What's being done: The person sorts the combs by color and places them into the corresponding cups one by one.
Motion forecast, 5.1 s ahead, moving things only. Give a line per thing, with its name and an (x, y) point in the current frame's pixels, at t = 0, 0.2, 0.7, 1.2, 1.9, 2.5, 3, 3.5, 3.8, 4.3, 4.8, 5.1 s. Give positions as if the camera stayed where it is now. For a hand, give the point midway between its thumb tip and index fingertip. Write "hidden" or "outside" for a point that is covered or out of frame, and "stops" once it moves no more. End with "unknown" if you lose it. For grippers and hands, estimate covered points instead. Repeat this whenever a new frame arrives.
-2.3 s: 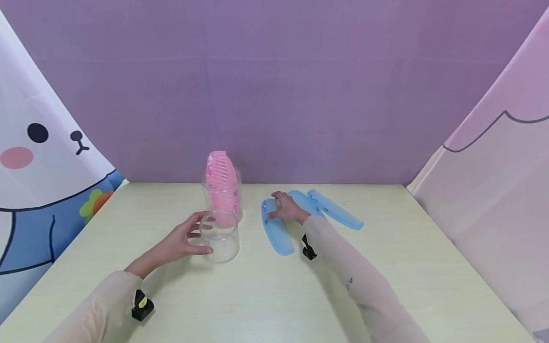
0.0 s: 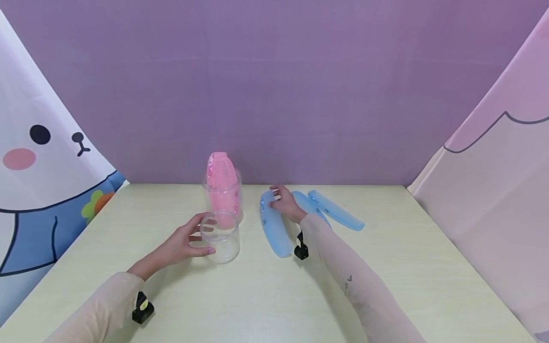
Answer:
blue plastic comb: (274, 225) (273, 224) (273, 216) (270, 200) (266, 177) (246, 176) (228, 186) (223, 203) (223, 211) (224, 217) stops
right hand: (267, 196) (268, 194) (271, 184) (271, 168) (270, 142) (257, 142) (239, 155) (230, 173) (228, 181) (230, 186) stops

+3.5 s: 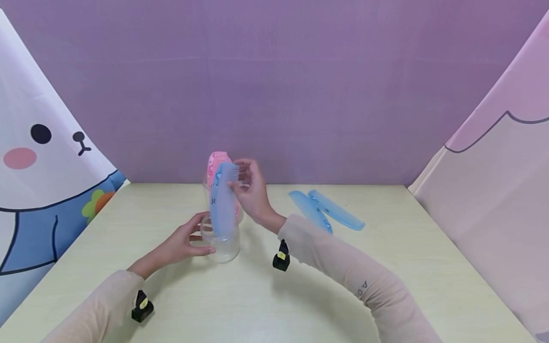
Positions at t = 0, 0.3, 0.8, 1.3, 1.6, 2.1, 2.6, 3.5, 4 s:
blue plastic comb: (223, 203) (223, 211) (224, 217) (223, 221) stops
right hand: (230, 172) (229, 180) (230, 186) (232, 187) (232, 188) (245, 186) (270, 190) (302, 194) (305, 199)

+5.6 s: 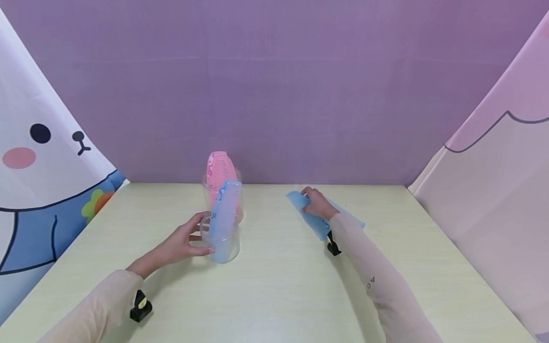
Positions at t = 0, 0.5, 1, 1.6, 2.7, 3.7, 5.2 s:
blue plastic comb: (311, 216) (309, 216) (307, 215) (304, 209) (283, 197) (262, 174) (225, 202)
right hand: (299, 201) (299, 201) (301, 197) (299, 189) (284, 179) (268, 160) (230, 189)

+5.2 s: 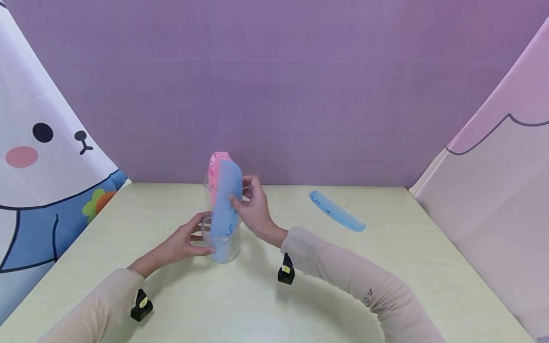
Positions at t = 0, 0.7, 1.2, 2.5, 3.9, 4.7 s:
blue plastic comb: (226, 202) (225, 215) (224, 219) stops
right hand: (232, 189) (230, 201) (231, 203) (236, 202) (287, 209) (316, 201)

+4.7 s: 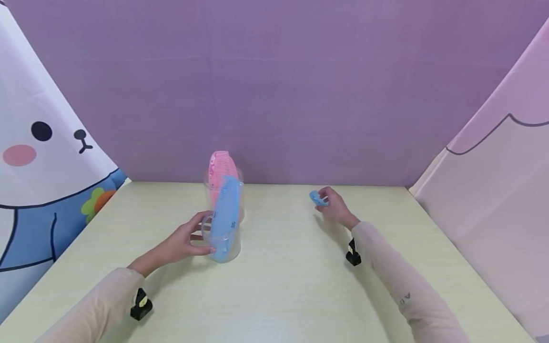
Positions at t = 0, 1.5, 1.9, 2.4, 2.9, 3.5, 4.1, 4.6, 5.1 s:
blue plastic comb: (322, 201) (330, 211) (331, 211) (332, 211) (328, 209) (314, 207) (289, 204) (270, 199) (259, 189)
right hand: (316, 200) (325, 201) (325, 198) (323, 197) (320, 193) (307, 191) (286, 189) (273, 186) (263, 176)

